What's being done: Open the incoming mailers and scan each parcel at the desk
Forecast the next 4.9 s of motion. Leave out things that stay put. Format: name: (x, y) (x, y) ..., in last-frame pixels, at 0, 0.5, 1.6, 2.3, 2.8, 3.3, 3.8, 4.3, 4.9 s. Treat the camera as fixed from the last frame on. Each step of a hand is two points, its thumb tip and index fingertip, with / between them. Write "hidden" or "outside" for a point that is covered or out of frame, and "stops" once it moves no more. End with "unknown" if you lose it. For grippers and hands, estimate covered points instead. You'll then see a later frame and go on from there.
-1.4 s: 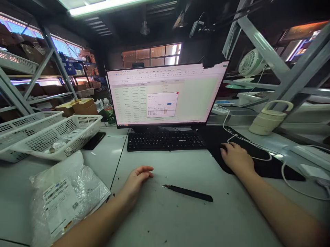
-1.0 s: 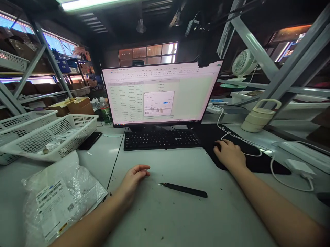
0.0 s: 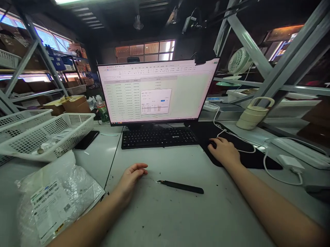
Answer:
left hand: (144, 170)/(146, 166) (144, 170)/(147, 166) (144, 170)/(147, 166) (139, 152)/(136, 145) (146, 150)/(138, 142) stops

